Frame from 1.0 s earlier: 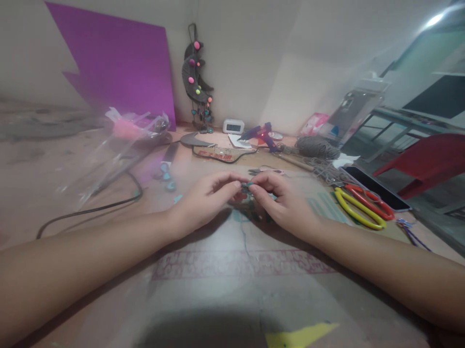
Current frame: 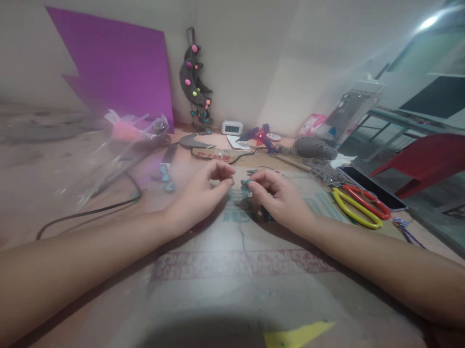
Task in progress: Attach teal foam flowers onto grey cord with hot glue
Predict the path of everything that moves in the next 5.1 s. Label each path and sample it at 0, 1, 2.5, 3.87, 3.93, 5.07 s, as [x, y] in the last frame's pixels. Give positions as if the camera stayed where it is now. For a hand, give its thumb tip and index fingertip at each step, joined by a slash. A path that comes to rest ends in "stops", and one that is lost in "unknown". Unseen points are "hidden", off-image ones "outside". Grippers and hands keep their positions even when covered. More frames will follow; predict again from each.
pink thread snips: [253, 172] [253, 172] hidden hidden hidden [251, 186]
left hand: [232, 180]/[231, 175] [233, 181]/[234, 175] [241, 184]/[237, 192] [240, 187]/[234, 194] [240, 187]/[234, 194] [236, 193]/[234, 198]
right hand: [248, 184]/[250, 187] [246, 185]/[248, 188] [257, 171]/[251, 177] [300, 157]/[292, 156] [293, 158]/[282, 154] [257, 192]/[248, 181]

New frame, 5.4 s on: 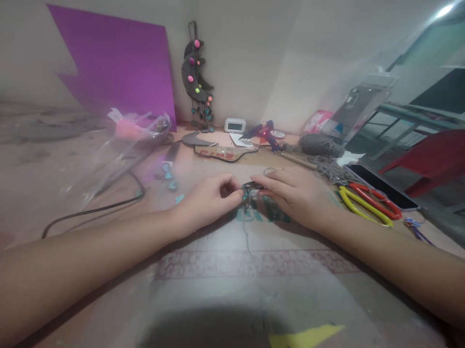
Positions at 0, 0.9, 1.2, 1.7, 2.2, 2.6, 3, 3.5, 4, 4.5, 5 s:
teal foam flower on grey cord: [246, 193] [247, 193] [247, 191] [249, 189] [251, 186] [251, 189] [252, 188] [252, 186] [252, 186] [253, 187] [247, 182]
pink thread snips: [255, 186] [259, 183] [261, 181] [260, 175] stops
left hand: [241, 194]/[238, 199] [241, 193]/[238, 199] [241, 191]/[239, 198] [246, 189]/[243, 195] [247, 193]/[249, 192] [247, 186]/[244, 194] [246, 184]/[242, 193] [249, 186]/[249, 191] [247, 189]/[242, 196] [250, 193]/[250, 192] [243, 185]/[242, 188]
right hand: [261, 192]/[251, 181] [263, 191]/[255, 177] [265, 187]/[256, 174] [266, 173]/[258, 163] [257, 188]/[261, 200] [256, 191]/[257, 200] [258, 189]/[256, 202] [258, 189]/[259, 200] [251, 200]/[241, 183] [253, 193]/[255, 200] [254, 198]/[244, 178]

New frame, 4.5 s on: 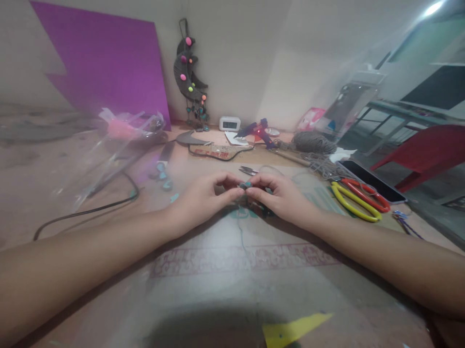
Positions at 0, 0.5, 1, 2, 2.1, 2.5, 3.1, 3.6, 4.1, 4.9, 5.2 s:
teal foam flower on grey cord: [247, 185] [241, 180] [241, 179] [242, 181] [242, 181] [240, 178] [237, 171] stops
blue hot glue gun: [257, 130] [257, 130] [257, 130] [264, 123] [268, 126] [291, 145] [290, 180] [287, 184] [282, 186] stops
left hand: [243, 190]/[244, 190] [237, 182]/[236, 185] [238, 182]/[234, 187] [237, 183]/[235, 187] [237, 183]/[235, 187] [236, 180]/[234, 184] [232, 175]/[229, 179] stops
right hand: [247, 191]/[249, 197] [248, 195]/[238, 176] [267, 166]/[260, 156] [259, 136]/[262, 130] unknown

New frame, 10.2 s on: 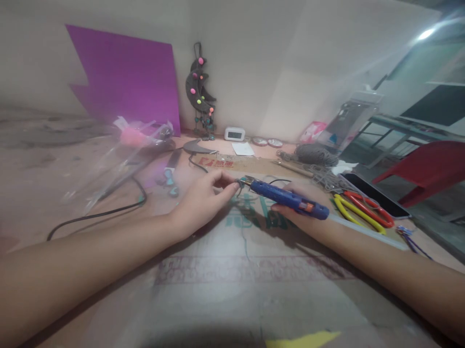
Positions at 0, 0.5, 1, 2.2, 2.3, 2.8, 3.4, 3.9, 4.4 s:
teal foam flower on grey cord: [241, 182] [241, 183] [241, 181] [240, 183] [241, 183] [241, 178] [239, 175] [236, 173] [245, 185]
blue hot glue gun: [288, 199] [288, 199] [288, 198] [266, 136] [263, 137] [260, 141] stops
left hand: [237, 185]/[234, 189] [238, 185]/[235, 189] [236, 184]/[233, 188] [236, 184]/[232, 189] [236, 184]/[232, 190] [235, 181]/[233, 186] [233, 179]/[231, 181] [232, 177]/[229, 180] [245, 186]/[240, 190]
right hand: [271, 204]/[279, 203] [271, 204]/[281, 204] [271, 203]/[280, 203] [260, 145]/[263, 149] [259, 145]/[261, 146] [266, 139]/[268, 142] [238, 204]/[235, 197] [251, 185]/[250, 180] [265, 188]/[261, 184]

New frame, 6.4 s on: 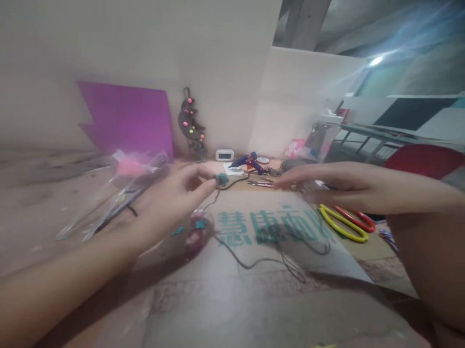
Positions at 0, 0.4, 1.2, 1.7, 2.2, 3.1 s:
right hand: [297, 195]/[271, 188] [229, 212]/[227, 203] [238, 207]/[239, 213] [237, 211]/[238, 206] [238, 209]/[238, 214] [237, 209]/[236, 212]

